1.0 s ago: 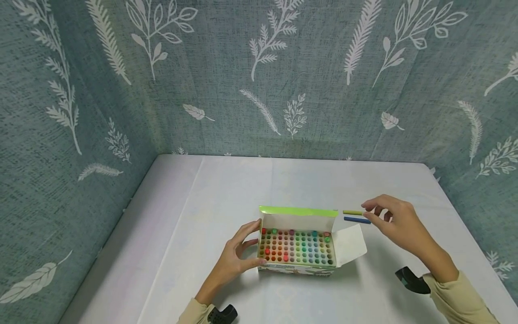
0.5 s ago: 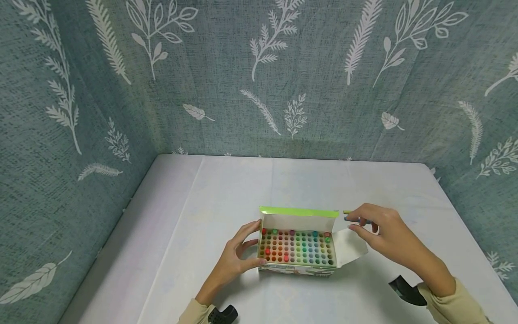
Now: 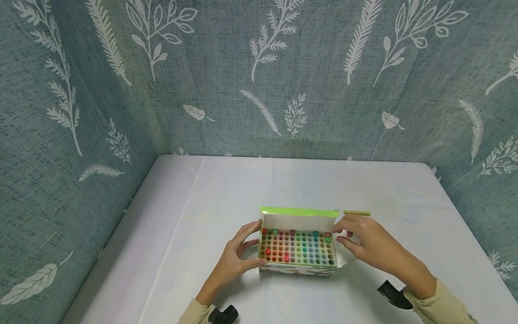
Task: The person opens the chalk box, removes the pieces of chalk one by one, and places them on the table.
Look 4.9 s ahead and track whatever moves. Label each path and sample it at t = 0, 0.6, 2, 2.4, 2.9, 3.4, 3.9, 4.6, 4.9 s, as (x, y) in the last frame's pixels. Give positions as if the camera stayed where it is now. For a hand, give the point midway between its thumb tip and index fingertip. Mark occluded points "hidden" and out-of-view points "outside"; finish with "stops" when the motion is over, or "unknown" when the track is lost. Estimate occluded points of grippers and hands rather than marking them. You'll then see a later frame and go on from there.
green chalk stick: (328, 239) (328, 239) hidden hidden hidden (329, 229) (331, 228) (350, 214) (359, 211)
right hand: (327, 236) (319, 241) (320, 235) (321, 233) (323, 232) (324, 230) (327, 225) (355, 213) (367, 209)

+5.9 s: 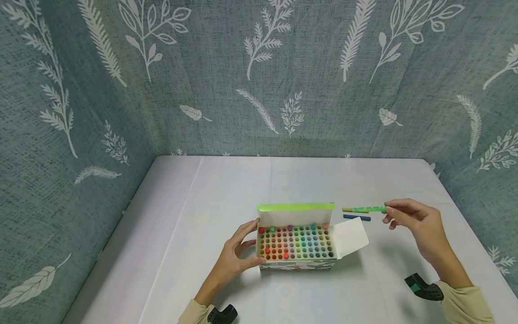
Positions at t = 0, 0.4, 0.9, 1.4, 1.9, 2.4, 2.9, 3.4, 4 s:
green chalk stick: (371, 210) (367, 213) (366, 222) (365, 225) stops
right hand: (378, 207) (374, 211) (365, 220) (364, 222) (364, 226) (366, 222) (368, 212) (356, 217) (327, 227)

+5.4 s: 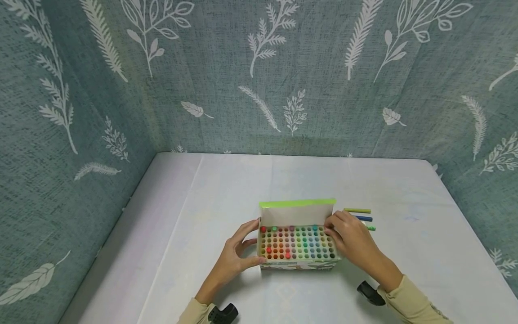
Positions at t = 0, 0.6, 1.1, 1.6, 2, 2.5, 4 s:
pink chalk stick: (327, 228) (328, 227) (329, 225) (330, 223) (330, 222) (338, 218) (384, 213)
right hand: (317, 229) (318, 227) (319, 225) (321, 224) (323, 219) (338, 214) (391, 209)

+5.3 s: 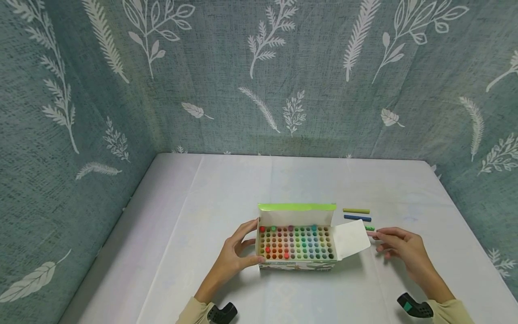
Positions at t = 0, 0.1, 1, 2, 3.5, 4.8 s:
right hand: (367, 230) (367, 230) (364, 236) (370, 223) (311, 227) (298, 228)

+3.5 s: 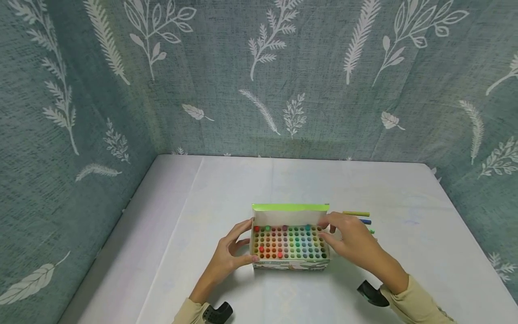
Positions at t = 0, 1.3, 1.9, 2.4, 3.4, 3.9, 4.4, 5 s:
teal chalk stick: (308, 228) (306, 228) hidden hidden (308, 229) (310, 227) (319, 221) (343, 217)
right hand: (311, 230) (298, 230) (299, 228) (299, 226) (302, 223) (306, 221) (326, 218) (355, 217)

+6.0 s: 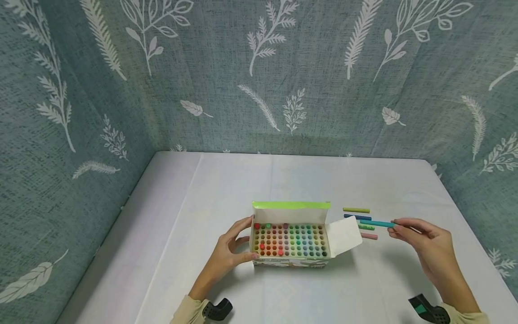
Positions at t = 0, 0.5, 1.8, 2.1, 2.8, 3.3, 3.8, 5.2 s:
teal chalk stick: (378, 223) (378, 233) (366, 245) stops
right hand: (385, 223) (385, 231) (369, 242) (371, 243) (370, 242) (370, 228) (349, 230) (271, 247)

